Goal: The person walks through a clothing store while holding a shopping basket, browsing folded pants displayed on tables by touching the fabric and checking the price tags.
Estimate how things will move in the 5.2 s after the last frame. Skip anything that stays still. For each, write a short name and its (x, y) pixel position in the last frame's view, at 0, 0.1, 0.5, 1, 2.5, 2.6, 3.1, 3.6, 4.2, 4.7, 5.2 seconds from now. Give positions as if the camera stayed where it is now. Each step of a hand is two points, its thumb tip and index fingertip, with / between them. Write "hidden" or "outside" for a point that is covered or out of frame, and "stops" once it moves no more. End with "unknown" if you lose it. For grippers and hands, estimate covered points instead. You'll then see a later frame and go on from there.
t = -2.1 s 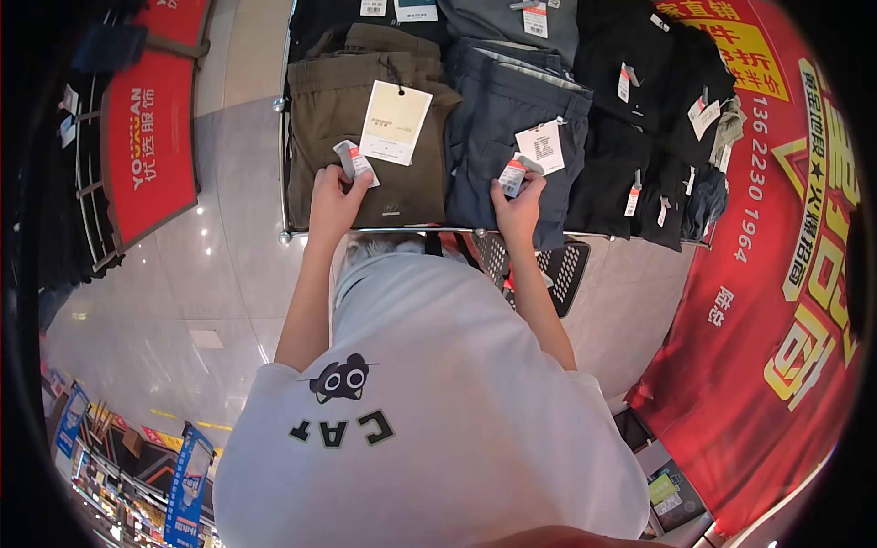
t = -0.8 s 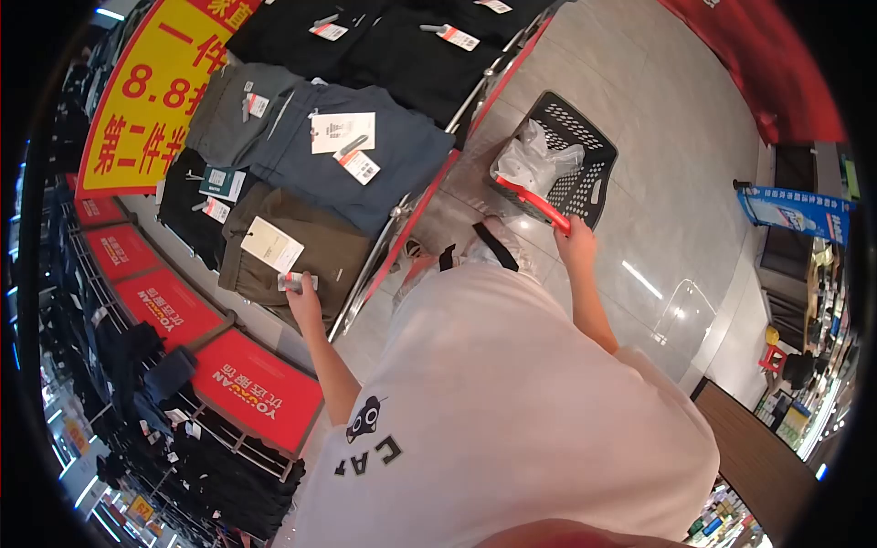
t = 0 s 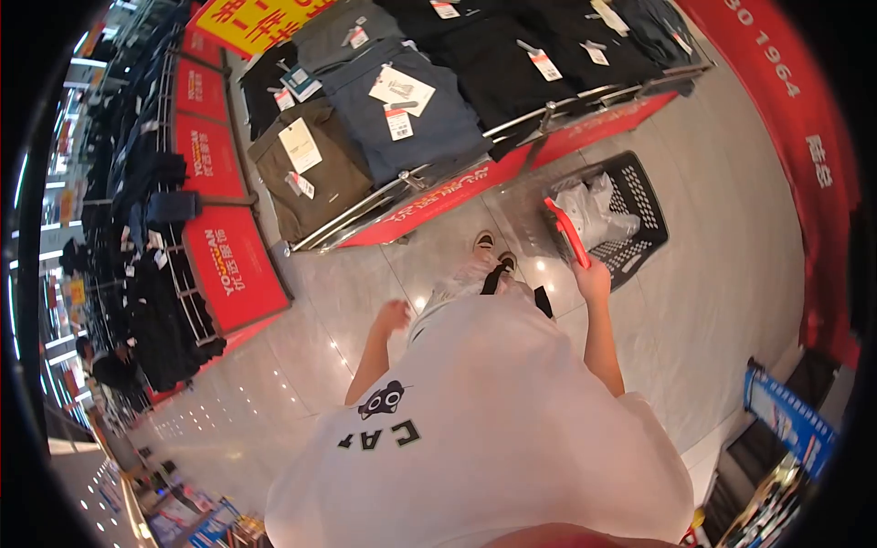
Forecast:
black shopping basket with red handle: (607, 219) (607, 215) (616, 204) (634, 191) (664, 170) (665, 171) (668, 167) stops
left hand: (407, 310)/(408, 308) (406, 339)/(407, 341) (405, 300)/(409, 305) (423, 247)/(426, 253) (466, 218)/(469, 225) (467, 214)/(470, 224) (508, 80)/(508, 77) (515, 51)/(508, 34) (419, 85)/(409, 93) (410, 100)/(396, 113) (401, 111)/(389, 113)
right hand: (574, 260)/(581, 259) (577, 260)/(583, 259) (601, 246)/(606, 245) (623, 226)/(627, 229) (664, 192)/(666, 194) (662, 193)/(664, 196) (666, 187)/(670, 193) (681, 183)/(683, 194) (544, 46)/(543, 33) (530, 64)/(521, 59) (528, 69)/(532, 52)

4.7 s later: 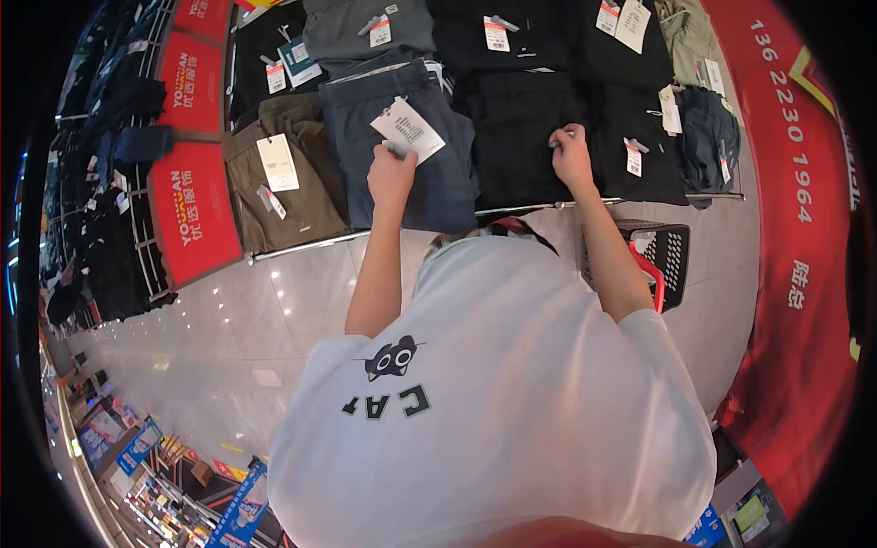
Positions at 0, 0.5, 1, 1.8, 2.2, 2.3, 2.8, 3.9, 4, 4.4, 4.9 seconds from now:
black shopping basket with red handle: (654, 263) (654, 263) (654, 263) (674, 276) (679, 270) (678, 270) (682, 261) (688, 255) (687, 255) (686, 253) (690, 263)
price tag of blue pants: (393, 151) (389, 159) (390, 157) (389, 169) stops
left hand: (413, 150)/(393, 156) (399, 163)/(385, 158) (403, 164)/(389, 165) (589, 247)/(582, 246) (644, 188)/(638, 180) (649, 176)/(644, 161) (641, 153)/(633, 139) (639, 142)/(631, 144) (638, 141)/(630, 144) (638, 144)/(627, 145) (632, 141)/(616, 142)
right hand: (561, 147)/(555, 138) (557, 156)/(571, 139) (617, 244)/(638, 235) (668, 296)/(667, 299) (676, 296)/(675, 297) (676, 296)/(676, 297) (679, 294)/(679, 296) (683, 287)/(681, 293) (681, 291)/(679, 297) (687, 291)/(684, 295) (690, 291)/(687, 290)

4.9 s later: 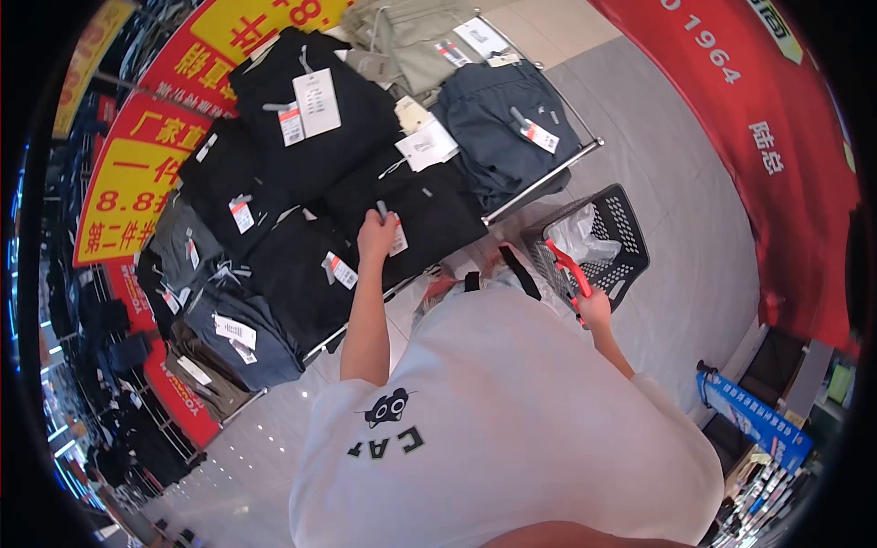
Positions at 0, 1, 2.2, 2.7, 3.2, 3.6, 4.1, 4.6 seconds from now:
black shopping basket with red handle: (589, 248) (655, 202) (663, 98) (625, 55) (579, 30) (558, 17) (525, 12) (525, 12)
left hand: (392, 213)/(380, 224) (594, 181)/(591, 178) (626, 138)/(622, 142) (637, 162)/(636, 168) (622, 150)/(624, 156) (628, 142)/(635, 145) (576, 109)/(592, 120) (535, 117)/(534, 144)
right hand: (581, 295)/(583, 292) (655, 260)/(658, 259) (701, 143)/(702, 140) (683, 77)/(684, 72) (641, 37)/(641, 32) (608, 17)/(607, 15) (534, 7)/(521, 8) (446, 47)/(443, 40)

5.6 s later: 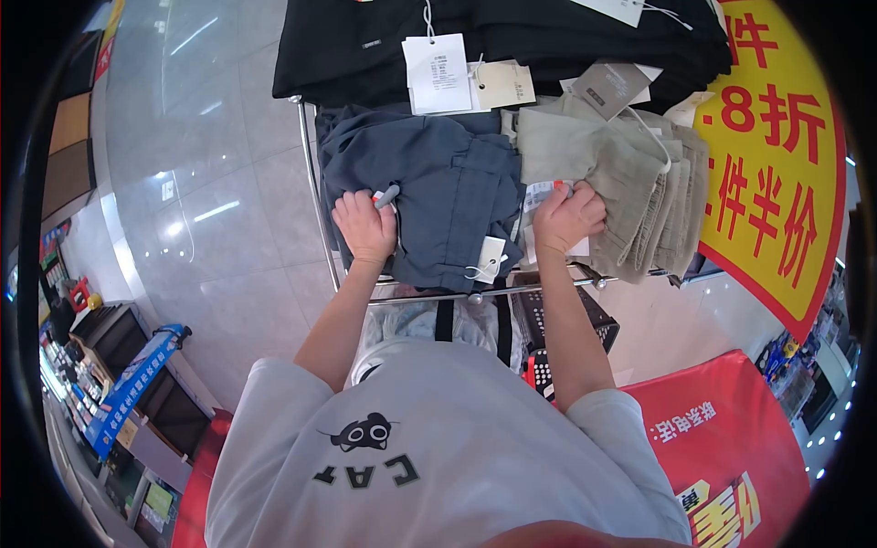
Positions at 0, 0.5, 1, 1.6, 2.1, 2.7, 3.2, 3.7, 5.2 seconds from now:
black shopping basket with red handle: (575, 329) (575, 329) (575, 329) (575, 329) (575, 329) (575, 329) (561, 352) (569, 362) (672, 327)
left hand: (390, 204)/(371, 197) (388, 202)/(367, 193) (389, 205)/(369, 195) (388, 202)/(370, 195) (387, 203)/(369, 193) (387, 196)/(370, 186) (385, 193)/(369, 187) (382, 256)/(357, 247) (613, 303)/(604, 311)
right hand: (561, 185)/(577, 185) (559, 185)/(576, 185) (558, 184)/(576, 183) (555, 184)/(576, 186) (553, 182)/(574, 186) (558, 218)/(583, 210) (529, 403)/(560, 410) (543, 411)/(543, 415) (675, 380)/(667, 383)

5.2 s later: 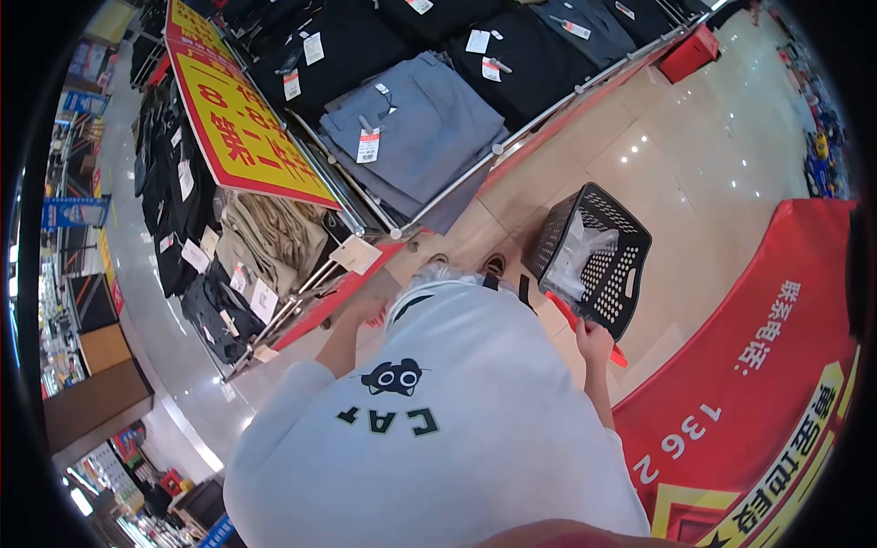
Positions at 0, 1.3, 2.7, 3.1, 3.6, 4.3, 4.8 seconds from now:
black shopping basket with red handle: (589, 260) (606, 177) (641, 179) (638, 180) (639, 179) (628, 169) (607, 108)
left hand: (384, 299)/(384, 312) (415, 146)/(415, 161) (415, 145)/(412, 159) (412, 146)/(410, 161) (413, 144)/(411, 159) (414, 146)/(419, 161) (373, 139)/(354, 143)
right hand: (580, 319)/(583, 329) (621, 226)/(619, 246) (646, 234)/(642, 251) (645, 233)/(641, 251) (646, 234)/(642, 251) (657, 216)/(656, 233) (539, 105)/(539, 112)

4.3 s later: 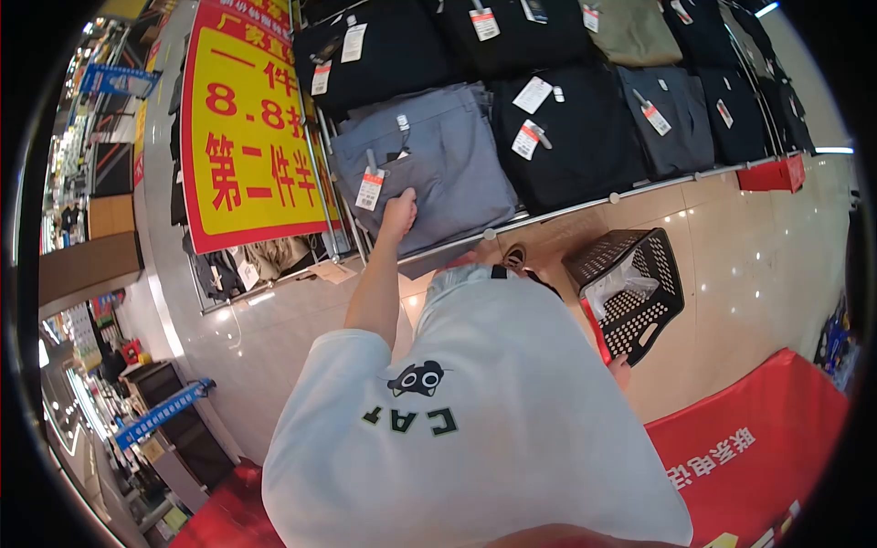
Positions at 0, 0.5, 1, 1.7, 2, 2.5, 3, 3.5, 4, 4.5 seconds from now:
black shopping basket with red handle: (626, 290) (621, 250) (621, 250) (630, 277) (651, 289) (687, 308) (698, 309) (717, 296) (729, 262) (739, 230)
left hand: (414, 195)/(411, 215) (372, 180)/(354, 177) (374, 187)/(370, 193) (386, 196)/(390, 201) (379, 223)/(377, 223) (493, 216)/(482, 216) (488, 217)/(481, 215) (485, 216)/(479, 216) (482, 219)/(476, 220) (486, 206)/(477, 211)
right hand: (624, 351)/(616, 361) (546, 220)/(545, 224) (575, 200)/(573, 210) (618, 331)/(632, 335) (626, 340)/(630, 344) (647, 328)/(648, 330) (653, 329)/(653, 329) (672, 313)/(672, 315) (699, 289)/(700, 290) (720, 284)/(720, 286)

